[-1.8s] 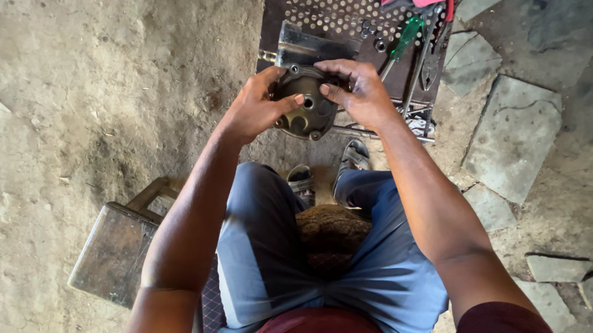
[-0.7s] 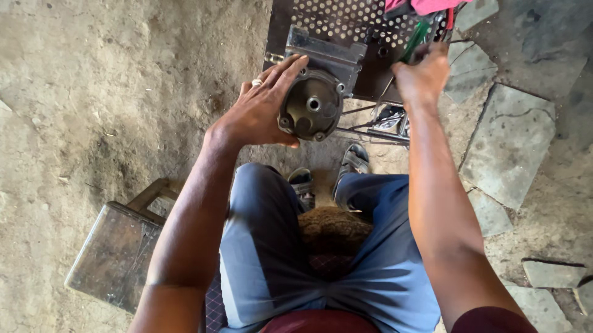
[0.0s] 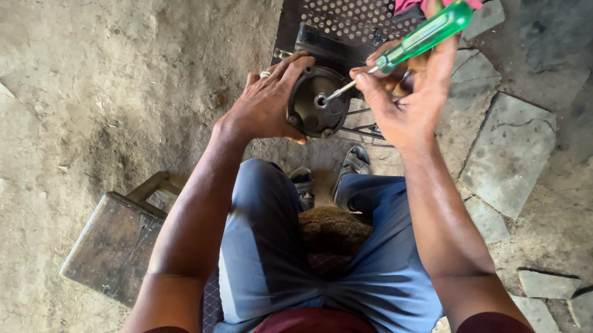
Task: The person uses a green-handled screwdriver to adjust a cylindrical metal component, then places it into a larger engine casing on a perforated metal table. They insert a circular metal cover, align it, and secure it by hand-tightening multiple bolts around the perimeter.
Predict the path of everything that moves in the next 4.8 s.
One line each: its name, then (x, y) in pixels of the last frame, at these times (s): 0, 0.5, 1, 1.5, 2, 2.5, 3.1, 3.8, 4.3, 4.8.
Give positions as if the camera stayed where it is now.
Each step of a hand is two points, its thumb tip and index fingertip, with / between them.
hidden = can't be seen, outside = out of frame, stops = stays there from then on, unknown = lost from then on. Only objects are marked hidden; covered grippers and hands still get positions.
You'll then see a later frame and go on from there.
green-handled screwdriver: (394, 57) (364, 75) (370, 92) (356, 97) (364, 96) (361, 97) (362, 102) (360, 100) (361, 97) (357, 100)
right hand: (363, 72)/(437, 17) (341, 84)/(394, 33) (366, 102)/(404, 40) (359, 117)/(371, 87) (364, 117)/(380, 90) (375, 113)/(384, 96) (363, 130)/(377, 103) (359, 132)/(373, 102) (370, 115)/(379, 99) (366, 115)/(383, 98)

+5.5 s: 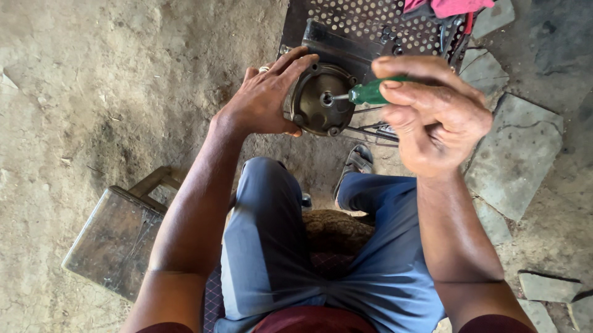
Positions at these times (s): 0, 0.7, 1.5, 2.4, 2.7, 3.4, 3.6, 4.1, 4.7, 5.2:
green-handled screwdriver: (367, 93) (369, 94) (369, 93) (369, 97) (371, 91) (370, 93) (369, 95) (376, 98) (378, 79) (378, 59)
left hand: (293, 141)/(313, 56) (285, 74)/(280, 33) (304, 113)/(307, 51) (296, 96)/(306, 60) (297, 95)/(306, 59) (298, 96)/(306, 59) (298, 96)/(306, 59) (300, 97)/(307, 55) (308, 133)/(311, 51) (303, 139)/(312, 49)
right hand: (379, 116)/(389, 93) (386, 106)/(388, 91) (384, 107)/(387, 92) (376, 110)/(394, 97) (381, 110)/(393, 92) (391, 108)/(398, 88) (382, 111)/(394, 91) (384, 112)/(392, 102) (354, 95)/(370, 57) (366, 79)/(367, 66)

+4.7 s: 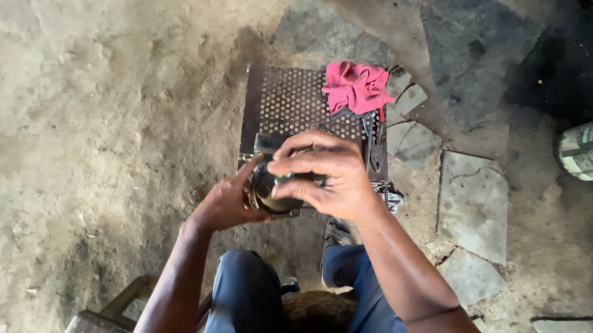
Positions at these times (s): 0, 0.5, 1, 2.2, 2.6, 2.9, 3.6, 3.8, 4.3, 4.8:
green-handled screwdriver: (287, 177) (284, 163) (292, 172) (289, 184) (290, 185) (291, 183) (293, 179) (297, 179) (290, 181) (295, 176)
right hand: (275, 190)/(273, 165) (281, 177)/(274, 171) (284, 187)/(286, 163) (286, 197)/(280, 177) (286, 191)/(279, 177) (291, 191)/(284, 176) (293, 184)/(286, 171) (290, 193)/(282, 172) (291, 188)/(286, 173) (288, 190)/(283, 167)

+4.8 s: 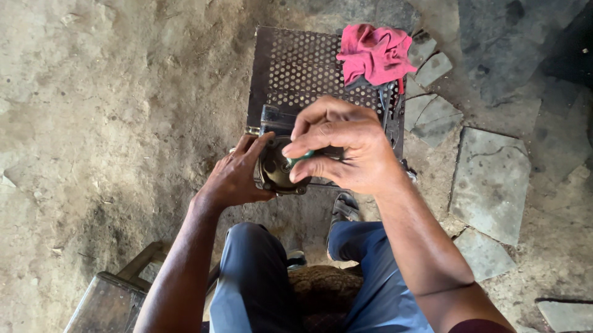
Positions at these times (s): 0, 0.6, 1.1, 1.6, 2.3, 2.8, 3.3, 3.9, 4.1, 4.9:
green-handled screwdriver: (299, 158) (293, 161) (289, 166) (294, 165) (301, 163) (298, 163) (295, 162) (400, 99) (411, 138) (371, 127)
right hand: (292, 174)/(286, 148) (296, 169)/(287, 149) (293, 171)/(286, 155) (294, 170)/(285, 156) (291, 178)/(283, 153) (297, 173)/(288, 156) (298, 165)/(288, 153) (440, 56)/(440, 43) (413, 76)/(416, 64) (362, 108)/(371, 88)

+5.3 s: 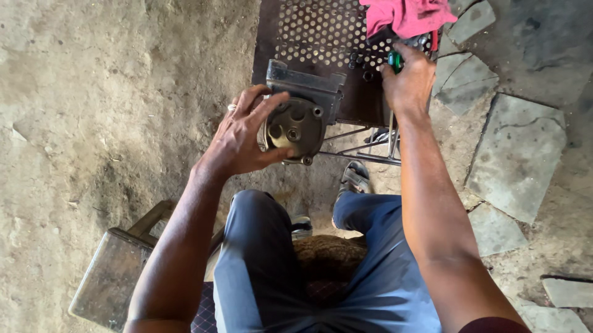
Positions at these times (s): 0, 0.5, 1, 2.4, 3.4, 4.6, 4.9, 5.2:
green-handled screwdriver: (393, 90) (390, 89) (380, 95) stops
left hand: (290, 156)/(282, 95) (293, 139)/(295, 129) (289, 138)/(293, 129) (295, 130)/(284, 127) (298, 127)/(285, 126) (299, 130)/(286, 129) (301, 125)/(286, 133) (284, 151)/(261, 84)
right hand: (385, 67)/(397, 42) (384, 70)/(395, 44) (313, 171)/(301, 90) (302, 154)/(294, 97) (304, 147)/(295, 94) (304, 155)/(296, 95) (304, 157)/(296, 95) (304, 148)/(299, 100)

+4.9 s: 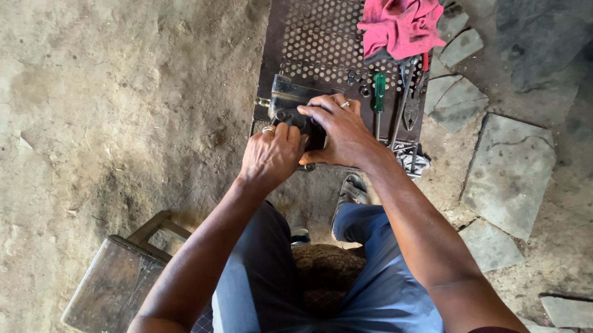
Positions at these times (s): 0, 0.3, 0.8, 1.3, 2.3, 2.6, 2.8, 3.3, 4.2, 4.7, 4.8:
left hand: (304, 138)/(289, 144) (288, 161)/(268, 98) (289, 178)/(286, 104) stops
right hand: (306, 168)/(300, 110) (307, 159)/(303, 114) (295, 157)/(302, 138) (293, 151)/(296, 143) (297, 151)/(300, 141) (301, 148)/(297, 142) (301, 151)/(301, 137) (293, 151)/(299, 141) (295, 152)/(302, 141) (290, 149)/(297, 142) (288, 149)/(296, 140)

